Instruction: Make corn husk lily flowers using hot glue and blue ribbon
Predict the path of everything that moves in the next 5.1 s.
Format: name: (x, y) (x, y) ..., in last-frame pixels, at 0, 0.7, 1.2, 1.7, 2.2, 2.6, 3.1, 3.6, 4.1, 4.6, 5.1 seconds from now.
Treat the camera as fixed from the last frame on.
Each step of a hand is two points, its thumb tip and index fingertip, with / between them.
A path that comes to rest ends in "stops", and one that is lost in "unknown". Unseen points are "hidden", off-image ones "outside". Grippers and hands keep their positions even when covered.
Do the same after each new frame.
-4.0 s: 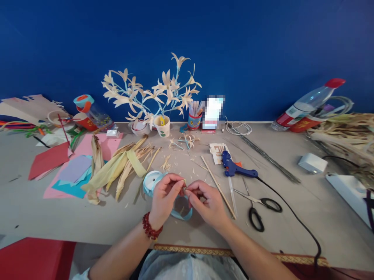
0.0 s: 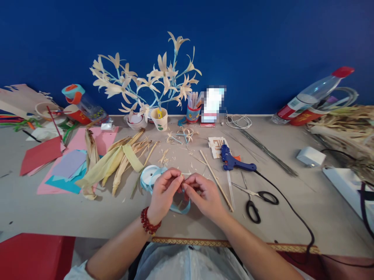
thin stem with corn husk tip: (185, 175) (188, 179) (187, 179) (181, 174) (177, 173) (186, 182) (194, 207) (198, 215) (201, 205) (200, 202) (197, 196)
left hand: (182, 176)/(182, 179) (187, 180)/(186, 184) (186, 180)/(186, 184) (179, 175)/(180, 177) (175, 172)/(177, 174) (185, 180)/(185, 184) (199, 204)/(193, 204) (202, 213)/(198, 211) (201, 208)/(200, 206) (195, 200)/(199, 203) (195, 196)/(195, 202)
right hand: (184, 185)/(186, 189) (192, 180)/(190, 181) (192, 182)/(189, 182) (190, 186)/(181, 174) (183, 189)/(176, 173) (194, 181)/(186, 177) (201, 202)/(196, 206) (211, 210)/(205, 214) (214, 204)/(209, 205) (209, 199)/(206, 200) (202, 203)/(201, 196)

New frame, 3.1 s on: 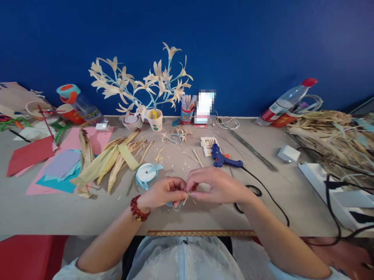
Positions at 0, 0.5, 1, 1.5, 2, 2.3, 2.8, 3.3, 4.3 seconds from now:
thin stem with corn husk tip: (186, 198) (190, 204) (193, 195) (192, 193) (189, 187) (186, 196) (189, 186) (188, 183) (191, 186)
left hand: (191, 194)/(186, 196) (193, 201)/(190, 201) (193, 198)/(192, 197) (188, 192)/(191, 193) (187, 188)/(187, 193) (189, 190)/(190, 197) (190, 188)/(189, 192) (187, 185)/(189, 190) (184, 190)/(191, 188)
right hand: (193, 193)/(188, 196) (201, 200)/(196, 203) (205, 194)/(200, 195) (200, 191)/(198, 191) (194, 193)/(193, 186) (189, 190)/(188, 187) (190, 186)/(194, 187) (190, 183)/(193, 185) (194, 187)/(194, 186)

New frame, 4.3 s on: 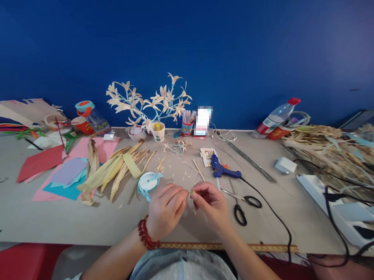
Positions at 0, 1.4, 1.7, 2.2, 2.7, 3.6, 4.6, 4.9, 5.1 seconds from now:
blue hot glue gun: (220, 169) (218, 169) (217, 169) (221, 165) (222, 161) (239, 150) (224, 206) (220, 211) (218, 214)
thin stem with corn husk tip: (191, 192) (186, 187) (186, 187) (186, 188) (188, 191) (189, 190) (181, 186) stops
left hand: (184, 197)/(190, 195) (182, 190)/(186, 191) (181, 190)/(184, 191) (181, 191)/(185, 192) (182, 193)/(187, 194) (182, 192)/(186, 194) (177, 190)/(181, 191) (177, 190)/(180, 192) (178, 190)/(180, 195)
right hand: (193, 193)/(193, 193) (234, 179)/(224, 168) (231, 177)/(220, 166) (232, 173)/(221, 163) (236, 169)/(223, 163) (237, 156)/(231, 158) (216, 214)/(213, 213) unknown

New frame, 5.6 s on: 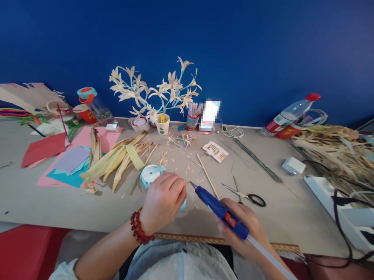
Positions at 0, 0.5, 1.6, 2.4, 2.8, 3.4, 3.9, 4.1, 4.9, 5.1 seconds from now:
blue hot glue gun: (223, 212) (222, 212) (223, 214) (220, 212) (231, 184) (241, 169) (226, 165) (227, 167) (224, 163) (224, 163)
thin stem with corn husk tip: (188, 182) (188, 183) (188, 183) (182, 184) (179, 176) (185, 174) (187, 173) (187, 174) (194, 183) (194, 183)
left hand: (184, 186)/(186, 190) (184, 186)/(186, 191) (184, 186)/(186, 191) (177, 184)/(180, 189) (175, 177)/(176, 182) (180, 176)/(181, 181) (182, 176)/(183, 181) (182, 177)/(183, 182) (189, 185)/(188, 190) (188, 185)/(188, 190)
right hand: (221, 217)/(219, 213) (221, 217)/(220, 213) (222, 218)/(220, 215) (223, 216)/(218, 211) (238, 193)/(235, 187) (251, 175)/(247, 168) (233, 171)/(229, 162) (232, 173)/(229, 164) (198, 184)/(196, 182) (199, 184)/(197, 183)

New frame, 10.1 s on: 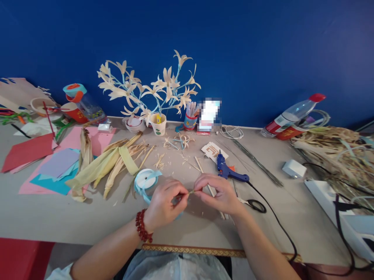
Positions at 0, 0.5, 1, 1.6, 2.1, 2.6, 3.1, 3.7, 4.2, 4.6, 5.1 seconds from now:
thin stem with corn husk tip: (191, 192) (191, 192) (192, 192) (191, 192) (191, 192) (192, 191) (184, 185) (143, 153) (179, 152) (185, 158) (183, 160)
left hand: (186, 195)/(186, 199) (186, 195)/(187, 200) (186, 195)/(187, 199) (186, 195)/(186, 200) (186, 196)/(186, 200) (186, 194)/(186, 199) (184, 186)/(181, 191) (139, 158)/(139, 159) (178, 152)/(177, 156) (181, 156)/(182, 159) (180, 159)/(178, 161)
right hand: (197, 192)/(196, 194) (196, 193)/(196, 194) (197, 193)/(197, 194) (197, 193)/(197, 194) (197, 193)/(197, 193) (201, 189)/(198, 190) (198, 186)/(195, 187) (184, 227)/(170, 206) (182, 222)/(173, 205) stops

